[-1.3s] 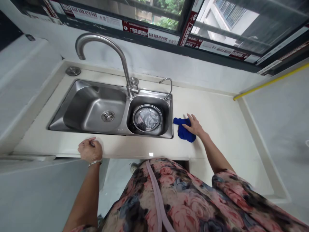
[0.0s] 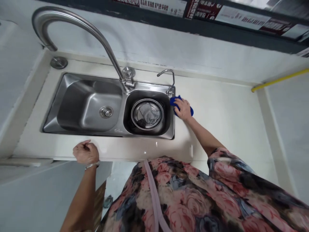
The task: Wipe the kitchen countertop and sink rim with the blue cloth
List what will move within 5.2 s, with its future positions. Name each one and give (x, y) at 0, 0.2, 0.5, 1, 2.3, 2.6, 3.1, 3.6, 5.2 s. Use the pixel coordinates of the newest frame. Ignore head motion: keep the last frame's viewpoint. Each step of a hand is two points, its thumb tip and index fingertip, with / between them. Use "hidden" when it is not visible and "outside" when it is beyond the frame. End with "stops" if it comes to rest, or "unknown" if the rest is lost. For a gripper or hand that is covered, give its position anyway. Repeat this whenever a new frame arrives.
blue cloth: (182, 106) (180, 119) (177, 136) (153, 142) (114, 127) (117, 110) (115, 124) (159, 129) (172, 132)
right hand: (175, 106)/(173, 102) (172, 121)/(170, 120) (170, 136)/(169, 137) (143, 145)/(142, 138) (110, 123)/(111, 125) (113, 104)/(115, 106) (110, 121)/(112, 123) (161, 119)/(152, 119) (167, 135)/(165, 131)

